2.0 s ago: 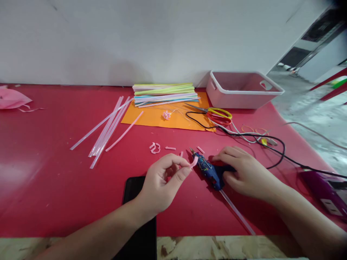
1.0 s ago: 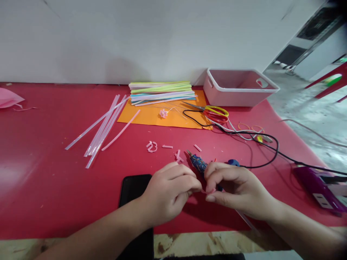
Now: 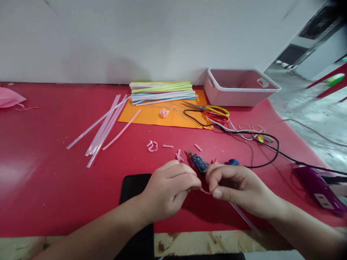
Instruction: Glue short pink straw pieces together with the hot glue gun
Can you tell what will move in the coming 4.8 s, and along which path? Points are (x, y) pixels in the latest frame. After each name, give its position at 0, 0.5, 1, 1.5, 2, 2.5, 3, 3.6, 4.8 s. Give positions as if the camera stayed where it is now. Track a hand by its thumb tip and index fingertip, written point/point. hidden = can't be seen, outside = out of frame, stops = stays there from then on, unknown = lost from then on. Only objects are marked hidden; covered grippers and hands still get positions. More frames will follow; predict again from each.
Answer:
blue hot glue gun: (201, 165) (201, 165) (201, 165) (201, 165) (230, 177) (221, 185) (223, 184) (226, 188) (229, 187)
short pink straw piece: (205, 191) (207, 197) (194, 163) (180, 149) (183, 152) (187, 156) (187, 157) (191, 158) (190, 163)
left hand: (191, 182)/(202, 191) (191, 184)/(204, 195) (187, 166)/(187, 170) (180, 155)/(177, 160) (182, 158)/(178, 162) (185, 162)/(182, 165) (186, 163)/(182, 166) (188, 163)/(185, 167) (188, 164)/(184, 169)
right hand: (210, 194)/(211, 195) (212, 194)/(214, 201) (225, 151)/(229, 166) (236, 176)/(210, 166) (225, 174)/(225, 165) (216, 180)/(215, 172) (218, 180)/(217, 171) (219, 186)/(214, 175) (222, 183)/(217, 176)

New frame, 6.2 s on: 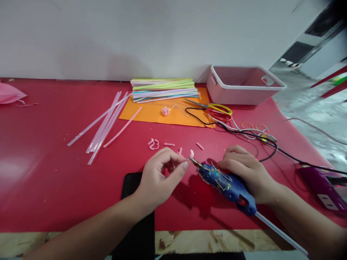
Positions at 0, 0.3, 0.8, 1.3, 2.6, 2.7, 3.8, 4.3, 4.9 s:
blue hot glue gun: (228, 186) (230, 185) (230, 184) (212, 170) (203, 164) (203, 164) (203, 164) (203, 164) (207, 169)
short pink straw piece: (191, 155) (193, 155) (192, 159) (193, 159) (208, 192) (208, 192) (210, 201) (194, 161) (177, 143)
left hand: (185, 164)/(184, 169) (185, 162)/(186, 164) (186, 162)/(187, 164) (186, 162)/(187, 166) (191, 179)/(203, 187) (192, 180)/(203, 188) (195, 182)/(206, 195) (187, 165)/(187, 168) (180, 150)/(175, 152)
right hand: (220, 183)/(216, 172) (222, 181)/(218, 172) (222, 179)/(219, 172) (222, 172)/(213, 163) (211, 198)/(213, 198) (211, 200)/(213, 200) (217, 201)/(217, 207) (229, 164)/(220, 160) (227, 171)/(210, 160)

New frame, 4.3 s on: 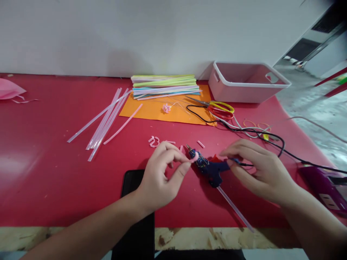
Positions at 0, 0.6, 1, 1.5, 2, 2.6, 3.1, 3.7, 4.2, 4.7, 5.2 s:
blue hot glue gun: (209, 168) (207, 167) (214, 171) (223, 177) (228, 177) (235, 174) (244, 171) (240, 178) (251, 183) (252, 176) (248, 185)
short pink straw piece: (195, 158) (177, 140) (182, 144) (187, 148) (187, 148) (187, 148) (190, 152) (190, 151) (196, 158) (194, 158) (195, 155)
left hand: (187, 162)/(188, 165) (181, 147)/(175, 149) (182, 150)/(179, 154) (187, 155)/(183, 159) (187, 155)/(182, 161) (187, 156)/(184, 158) (187, 157)/(186, 162) (189, 158)/(184, 164) (194, 165)/(190, 169) (192, 163)/(186, 168) (192, 162)/(189, 168)
right hand: (230, 162)/(220, 158) (228, 169)/(210, 158) (219, 177)/(210, 164) (224, 185)/(214, 169) (224, 185)/(217, 169) (225, 182)/(220, 167) (230, 173)/(224, 168) (227, 182)/(222, 173) (230, 184)/(227, 177) (230, 175)/(227, 168) (228, 183)/(225, 173)

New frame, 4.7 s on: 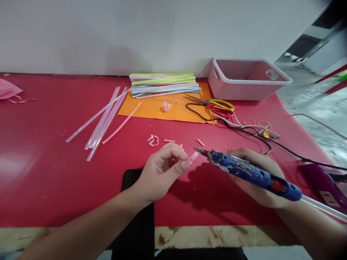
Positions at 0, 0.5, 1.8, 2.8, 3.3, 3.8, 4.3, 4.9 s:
blue hot glue gun: (252, 174) (248, 183) (208, 160) stops
short pink straw piece: (194, 157) (195, 154) (204, 167) (212, 195) (204, 162) (146, 141) stops
short pink straw piece: (170, 141) (170, 141) (170, 141) (170, 141) (170, 141) (170, 141) (172, 142) (210, 172)
left hand: (191, 162)/(186, 167) (192, 161)/(188, 167) (194, 171)/(198, 173) (198, 186)/(210, 195) (190, 164)/(194, 164) (141, 138)/(144, 137) (164, 141)/(165, 141) (202, 170)/(200, 175)
right hand: (230, 174)/(227, 167) (228, 181)/(225, 172) (228, 171)/(209, 160) (216, 195)/(213, 197) (217, 157)/(209, 152) (232, 176)/(209, 168) (232, 168)/(215, 157) (212, 172)/(211, 173)

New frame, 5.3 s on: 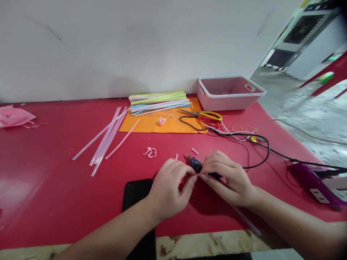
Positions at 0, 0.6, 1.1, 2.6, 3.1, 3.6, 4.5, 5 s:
blue hot glue gun: (197, 166) (197, 166) (197, 166) (197, 166) (205, 169) (219, 180) (217, 177) (218, 176)
short pink straw piece: (198, 175) (197, 173) (195, 176) (175, 151) (173, 150) (181, 155) stops
left hand: (194, 178)/(194, 179) (194, 177)/(195, 181) (193, 179)/(192, 185) (176, 155)/(177, 162) (175, 154)/(176, 160) (181, 160)/(181, 169) (182, 161)/(185, 168) (181, 162)/(184, 167)
right hand: (205, 176)/(202, 178) (203, 172)/(200, 171) (200, 174)/(200, 175) (225, 179)/(207, 163) (217, 168)/(210, 160) (215, 179)/(212, 171) (215, 177)/(209, 169) (215, 175)/(211, 168)

